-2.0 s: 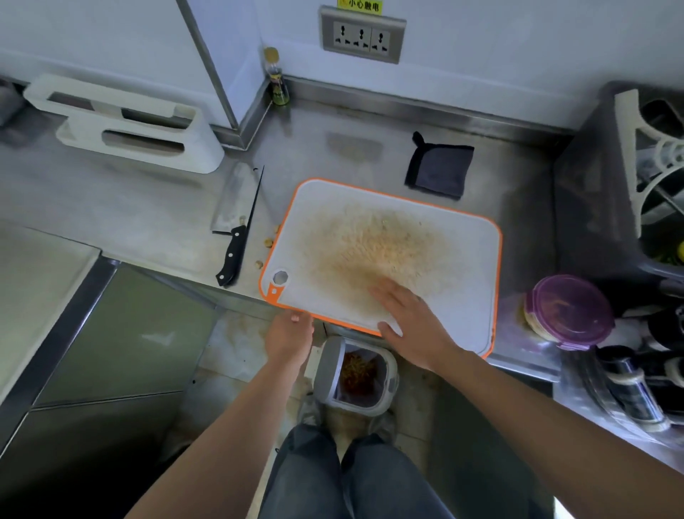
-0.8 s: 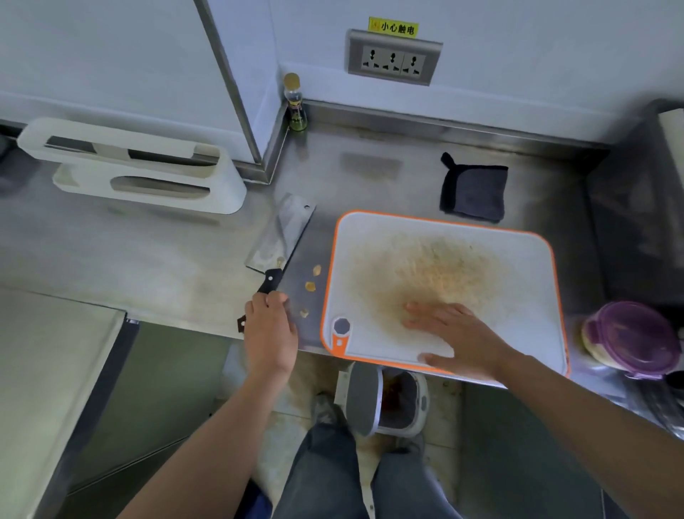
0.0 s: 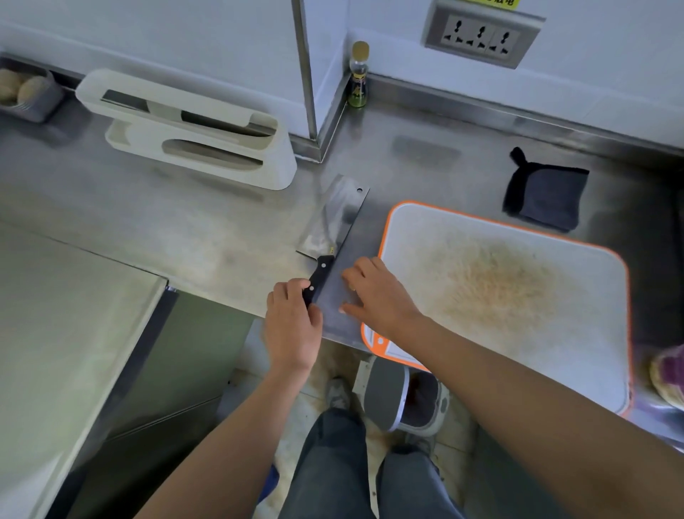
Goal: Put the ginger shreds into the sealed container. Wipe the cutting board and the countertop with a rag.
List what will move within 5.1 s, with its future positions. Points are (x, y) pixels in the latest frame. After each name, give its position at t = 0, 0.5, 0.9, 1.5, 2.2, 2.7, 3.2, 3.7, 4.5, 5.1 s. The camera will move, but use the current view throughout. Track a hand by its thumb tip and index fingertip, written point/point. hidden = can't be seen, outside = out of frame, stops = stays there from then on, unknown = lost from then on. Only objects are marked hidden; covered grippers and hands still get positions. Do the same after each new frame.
dark gray rag: (546, 195) (546, 195) (546, 195) (546, 195) (546, 195) (546, 195) (546, 195) (546, 195) (508, 286) (557, 313)
small bunch of ginger scraps: hidden hidden (395, 287) (421, 319) hidden hidden hidden hidden hidden hidden
small ginger scrap: (351, 306) (351, 306) (351, 306) (405, 359) (472, 424) hidden hidden hidden hidden hidden
left hand: (309, 307)/(306, 285) (309, 305)/(308, 284) (341, 311)/(349, 294) (358, 306)/(355, 307) (479, 393)/(473, 397) (463, 368)/(460, 334) (464, 310)/(455, 279) (466, 276)/(443, 270) (522, 271)/(538, 260) (527, 280)/(508, 278)
right hand: (344, 303)/(352, 283) (361, 299)/(351, 297) (403, 294)/(394, 286) (429, 324)/(422, 318) (502, 407)/(491, 398) (509, 373)/(495, 351) (531, 323)/(517, 312) (526, 231)/(529, 213) (551, 251)/(534, 260) (581, 301)/(579, 293)

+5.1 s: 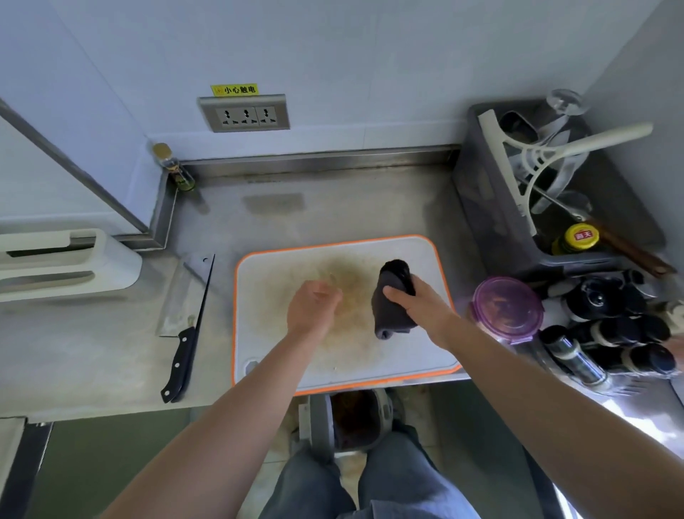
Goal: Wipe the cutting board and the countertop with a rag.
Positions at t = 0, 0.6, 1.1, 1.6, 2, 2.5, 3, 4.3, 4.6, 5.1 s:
dark gray rag: (392, 300) (403, 288) (362, 300) (338, 286) (311, 297) (320, 308) (321, 317) (350, 267) (317, 313) (322, 332)
left hand: (340, 288)/(332, 290) (344, 299)/(341, 290) (310, 329)/(294, 290) (312, 328)/(290, 288) (311, 327)/(282, 289) (308, 346)/(280, 291) (308, 347)/(279, 289) (298, 349)/(278, 298) stops
right hand: (383, 288)/(387, 281) (405, 282)/(416, 281) (369, 307)/(365, 296) (349, 293)/(340, 281) (326, 306)/(310, 294) (336, 311)/(318, 302) (334, 312)/(321, 308) (358, 283)/(354, 268) (337, 325)/(317, 318) (345, 341)/(323, 330)

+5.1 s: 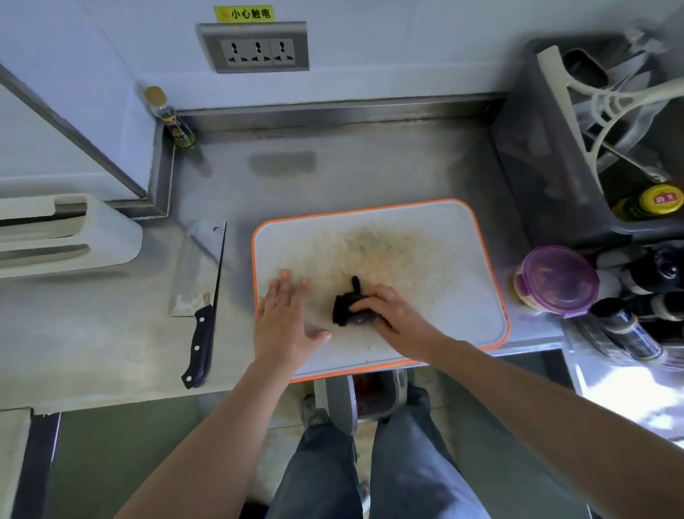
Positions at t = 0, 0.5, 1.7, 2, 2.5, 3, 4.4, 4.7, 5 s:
dark gray rag: (351, 307) (385, 307) (343, 320) (392, 347) (393, 351) (416, 347) (343, 322) (363, 282) (369, 361)
left hand: (327, 328)/(304, 273) (314, 334)/(302, 294) (304, 373)/(303, 330) (301, 379)/(303, 333) (310, 371)/(304, 329) (349, 375)/(343, 331) (306, 367)/(303, 331) (301, 371)/(303, 335) (309, 371)/(304, 329)
right hand: (381, 318)/(355, 306) (395, 339)/(386, 308) (380, 324)/(347, 317) (414, 331)/(394, 344) (414, 341)/(393, 348) (440, 350)/(412, 343) (364, 334)/(340, 324) (382, 289)/(360, 276) (393, 359)/(370, 365)

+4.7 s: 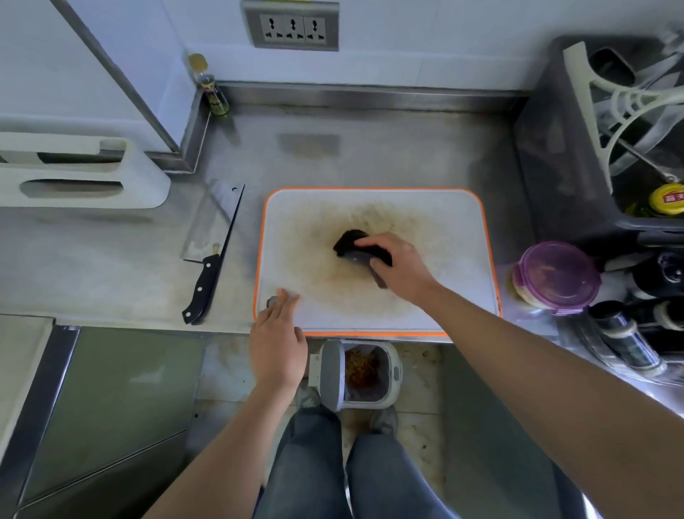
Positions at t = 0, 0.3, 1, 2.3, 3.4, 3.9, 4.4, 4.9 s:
dark gray rag: (360, 251) (354, 324) (400, 329) (368, 318) (407, 291) (375, 324) (400, 305) (407, 324)
left hand: (290, 326)/(297, 294) (297, 327)/(298, 288) (335, 344)/(330, 299) (321, 323)/(330, 308) (317, 319)/(314, 286) (329, 335)/(342, 296) stops
right hand: (377, 261)/(358, 245) (377, 327)/(354, 328) (422, 348)/(397, 334) (399, 323)/(373, 318) (436, 296)/(410, 291) (400, 350)/(371, 333) (426, 324)/(397, 307) (427, 353)/(404, 329)

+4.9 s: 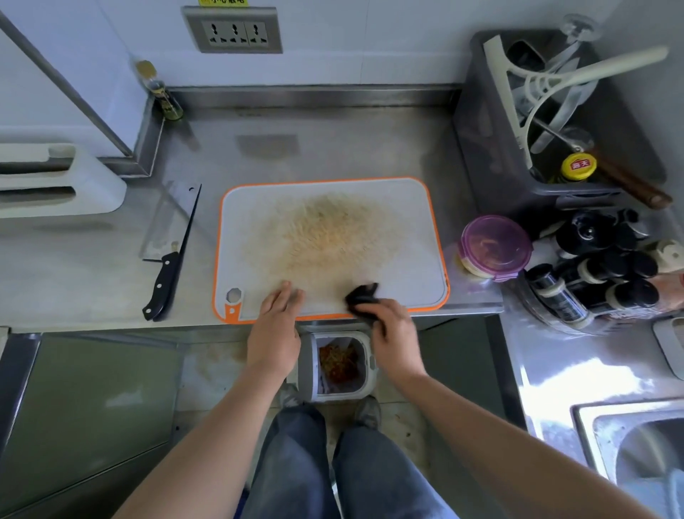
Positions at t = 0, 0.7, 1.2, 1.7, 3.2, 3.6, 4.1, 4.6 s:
dark gray rag: (362, 301) (339, 327) (372, 335) (385, 294) (356, 290) (356, 282) (352, 312) (355, 279)
left hand: (284, 319)/(298, 277) (282, 322)/(297, 280) (284, 320)/(299, 281) (311, 314)/(322, 302) (310, 329)/(306, 304) (305, 327)/(305, 305) (306, 322)/(300, 321) (302, 317)/(302, 314)
right hand: (382, 327)/(359, 306) (362, 314)/(343, 321) (370, 306)/(359, 320) (401, 283)/(380, 277) (378, 283)/(348, 276) (376, 284)/(348, 270) (367, 302)/(343, 300) (370, 287)/(344, 273)

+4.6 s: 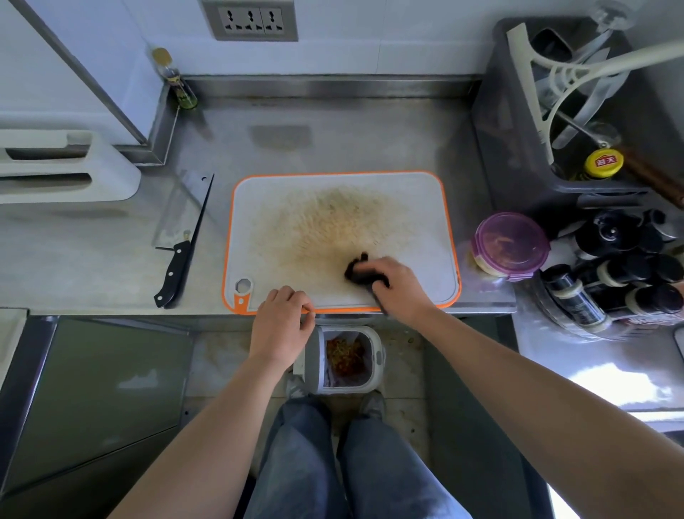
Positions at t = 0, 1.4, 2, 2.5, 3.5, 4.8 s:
white cutting board with orange rim: (339, 240) (339, 240) (340, 240) (338, 213) (235, 211) (173, 251)
dark gray rag: (364, 274) (399, 324) (402, 324) (412, 282) (331, 214) (267, 296)
left hand: (310, 310)/(310, 307) (274, 302)/(273, 320) (261, 299)/(273, 305) (247, 260)/(251, 255) (148, 289)/(150, 283) (167, 338)/(158, 347)
right hand: (379, 282)/(354, 267) (406, 292)/(398, 319) (413, 295)/(404, 309) (426, 252)/(407, 264) (331, 180)/(319, 202) (254, 267)/(250, 284)

